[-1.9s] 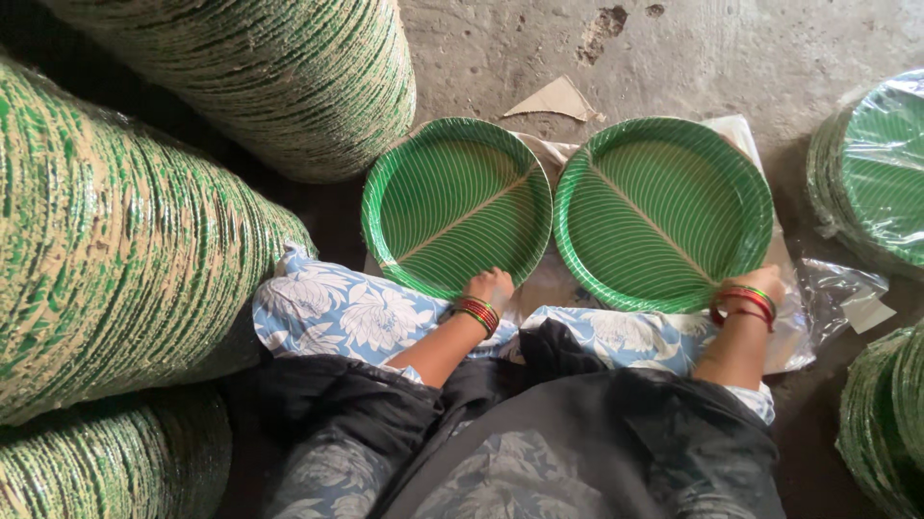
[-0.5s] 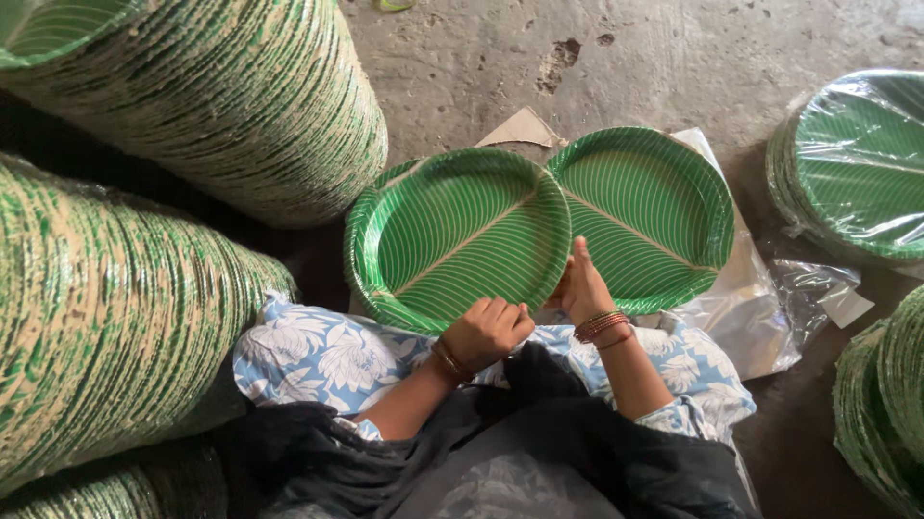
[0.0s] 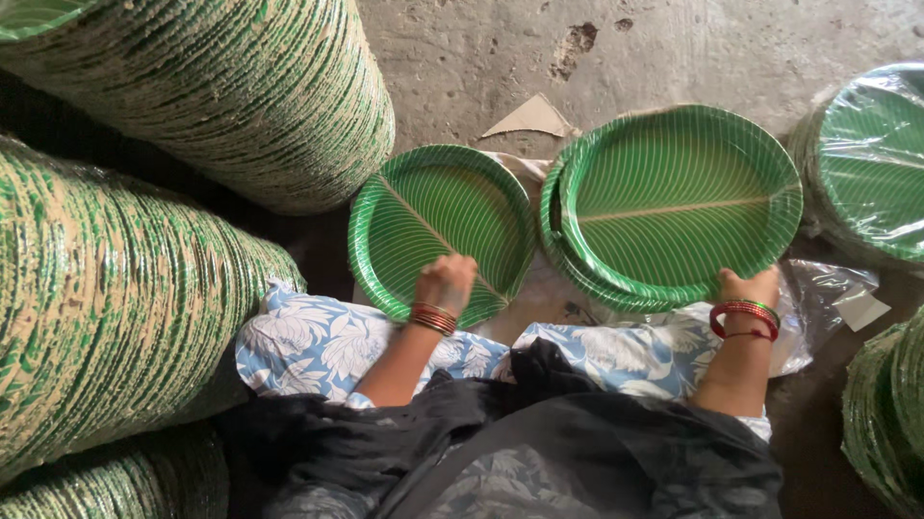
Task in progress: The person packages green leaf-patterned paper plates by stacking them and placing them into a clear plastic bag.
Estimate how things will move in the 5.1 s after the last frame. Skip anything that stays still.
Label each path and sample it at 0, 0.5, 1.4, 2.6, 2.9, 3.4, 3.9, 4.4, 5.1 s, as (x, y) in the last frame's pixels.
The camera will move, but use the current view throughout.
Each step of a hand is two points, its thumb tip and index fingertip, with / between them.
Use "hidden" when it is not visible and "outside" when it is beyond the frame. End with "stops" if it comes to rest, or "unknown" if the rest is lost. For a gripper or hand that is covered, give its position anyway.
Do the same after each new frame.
green leaf-patterned paper plate: (680, 202) (651, 213) (693, 217) hidden hidden hidden hidden hidden hidden
green leaf-patterned paper plate: (440, 235) (448, 233) (573, 172) (661, 210) (661, 210) (677, 221) (684, 214) (684, 214) hidden
green leaf-patterned paper plate: hidden hidden (451, 248) (451, 248) (451, 248) (467, 234) (469, 234) (560, 199) (666, 214)
green leaf-patterned paper plate: hidden hidden hidden hidden hidden hidden hidden (439, 237) (460, 225)
left hand: (476, 270)/(473, 267) (497, 312)/(493, 303) (266, 330)/(222, 317) (499, 281)/(485, 264) (507, 322)/(497, 293) (500, 306)/(503, 299) (510, 286)/(503, 284) (542, 296)/(549, 282) (503, 297)/(504, 282)
right hand: (721, 265)/(757, 259) (679, 286)/(754, 282) (661, 244)/(684, 222) (832, 360)/(836, 370) (696, 299)/(704, 275) (614, 310)/(617, 286) (574, 277)/(584, 261) (619, 245)/(643, 241) (712, 277)/(763, 275)

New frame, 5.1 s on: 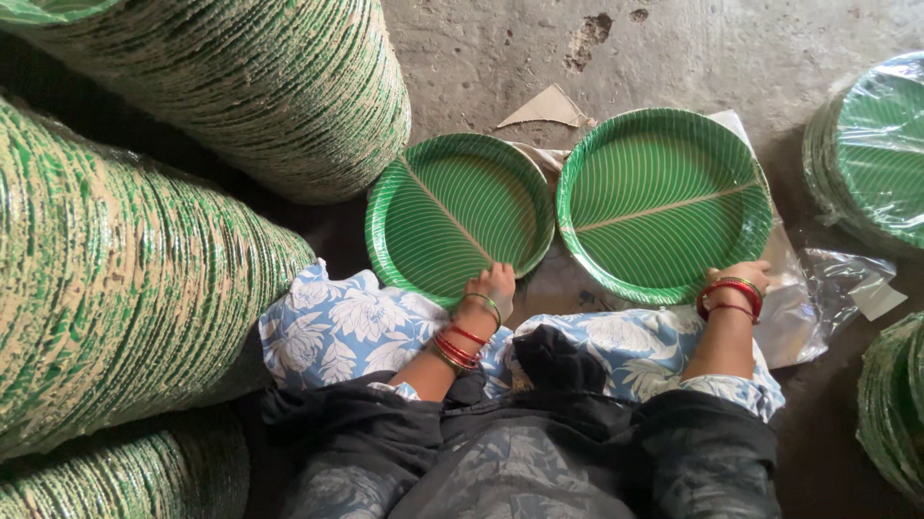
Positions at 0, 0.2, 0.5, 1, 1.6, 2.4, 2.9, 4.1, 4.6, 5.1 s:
green leaf-patterned paper plate: (459, 218) (466, 204) (514, 201) (707, 174) (667, 208) (663, 207) (663, 207) hidden hidden hidden
green leaf-patterned paper plate: hidden hidden hidden (457, 223) (460, 217) (463, 192) (480, 227) (686, 197) (670, 201) (670, 185)
left hand: (502, 290)/(503, 274) (491, 246)/(491, 242) (537, 278)/(541, 268) (504, 272)/(499, 265) (498, 287)/(500, 277) (504, 249)/(487, 253) (534, 288)/(530, 288) (515, 306)/(509, 289) (497, 287)/(498, 285) (507, 283)/(506, 281)
right hand: (710, 270)/(761, 268) (720, 249)/(779, 249) (633, 247)/(601, 239) (737, 261)/(753, 265) (719, 265)/(781, 278) (597, 246)/(603, 242) (543, 261)/(549, 246) (708, 274)/(775, 275) (706, 265)/(778, 258) (722, 253)/(756, 253)

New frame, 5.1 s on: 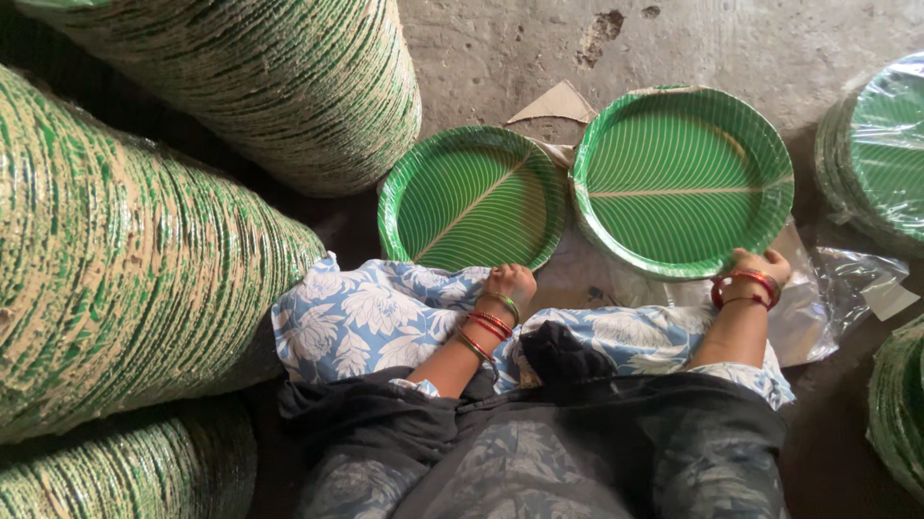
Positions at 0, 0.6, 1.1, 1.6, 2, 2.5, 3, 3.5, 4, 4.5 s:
green leaf-patterned paper plate: (471, 206) (479, 187) (693, 183) (684, 187) (679, 183) (697, 206) (697, 206) hidden hidden hidden
green leaf-patterned paper plate: hidden hidden (465, 218) (465, 218) (464, 213) (472, 206) (577, 164) (707, 187) (688, 205) (688, 205)
green leaf-patterned paper plate: hidden hidden hidden hidden hidden hidden (456, 220) (456, 220) (467, 199) (519, 232)
left hand: (517, 277)/(515, 274) (528, 255)/(524, 252) (477, 264)/(477, 257) (516, 314)/(511, 306) (509, 282)/(504, 281) (513, 270)/(509, 262) (553, 288)/(564, 285) (519, 286)/(519, 279) (508, 262)/(509, 258) (556, 308)/(552, 308)
right hand: (735, 251)/(769, 252) (644, 234)/(632, 228) (745, 253)/(777, 244) (730, 263)/(775, 265) (712, 256)/(772, 264) (742, 263)/(806, 256) (654, 232)/(665, 222) (752, 261)/(781, 279) (726, 253)/(789, 241) (632, 231)/(626, 211)

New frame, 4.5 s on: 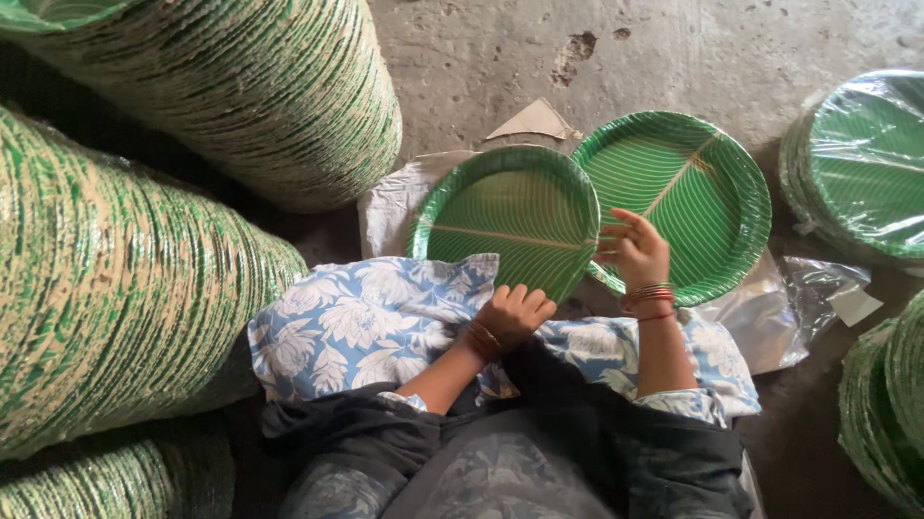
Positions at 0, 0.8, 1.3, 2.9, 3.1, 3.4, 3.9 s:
green leaf-patterned paper plate: (504, 234) (668, 204) (658, 209) hidden hidden hidden hidden
stack of green paper plates: (670, 212) (670, 212) (665, 199) (896, 444) outside outside outside
left hand: (542, 308)/(538, 308) (506, 300)/(513, 277) (496, 321)/(498, 297) (476, 303)/(479, 280) (483, 296)/(489, 278) (480, 300)/(485, 284) (475, 301)/(486, 287)
right hand: (614, 231)/(608, 212) (712, 280)/(765, 275) (614, 238)/(652, 202) outside/(852, 512) outside outside outside

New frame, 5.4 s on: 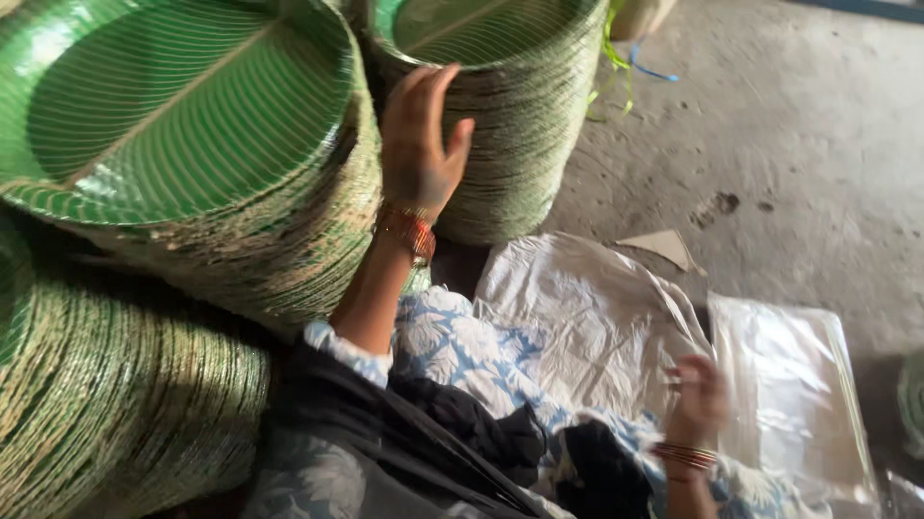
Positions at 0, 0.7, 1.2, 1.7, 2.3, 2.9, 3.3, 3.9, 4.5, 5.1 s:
thick batch of green paper plates: (484, 36) (484, 36) (484, 36) (484, 36) (233, 38) (247, 43) (235, 35) (226, 43) (597, 224) (502, 257)
green leaf-patterned paper plate: (484, 12) (484, 12) (484, 12) (484, 12) hidden hidden hidden hidden (608, 213) (507, 249)
left hand: (466, 121)/(450, 72) (323, 120)/(291, 76) (320, 90)/(320, 73) (347, 129)/(311, 66) (297, 72)/(288, 36) (314, 87)/(330, 63) (299, 83)/(292, 79) (290, 99)/(276, 22) (537, 301)/(566, 303) (506, 351)/(523, 330)
right hand: (689, 373)/(691, 362) (526, 350)/(522, 342) (522, 356)/(521, 350) (525, 359)/(523, 354) (521, 362)/(521, 355) (522, 362)/(520, 356) (520, 361)/(519, 354) (524, 349)/(522, 342) (704, 268)/(670, 246) (598, 274)/(593, 269)

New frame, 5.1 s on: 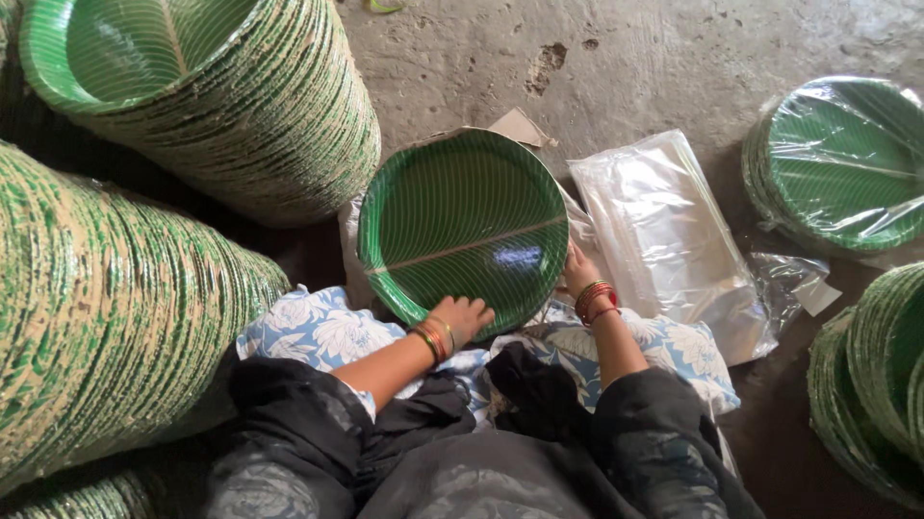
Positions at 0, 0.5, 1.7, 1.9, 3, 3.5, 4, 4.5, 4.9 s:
thick batch of green paper plates: (463, 234) (457, 237) (439, 240) stops
green leaf-patterned paper plate: (463, 231) (463, 235) (675, 200) (652, 233) hidden hidden hidden hidden hidden
green leaf-patterned paper plate: hidden hidden (463, 237) (463, 237) (667, 199) (639, 231) (639, 233) hidden hidden
green leaf-patterned paper plate: hidden hidden hidden hidden (456, 230) (456, 237) (448, 238) (644, 237) (626, 234)
left hand: (470, 335)/(487, 313) (380, 241)/(356, 231) (387, 227)/(367, 202) (371, 229)/(359, 213) (390, 209)/(370, 196) (376, 248)/(354, 226) (365, 242)/(335, 225) (347, 232)/(334, 222) (342, 204)/(333, 205)
right hand: (569, 246)/(565, 239) (550, 240)/(565, 224) (745, 272)/(756, 273) (742, 286)/(737, 293) (728, 247)/(782, 232) (675, 284)/(728, 273) (505, 279)/(539, 272) (555, 263)/(568, 251) (556, 245)/(556, 240)

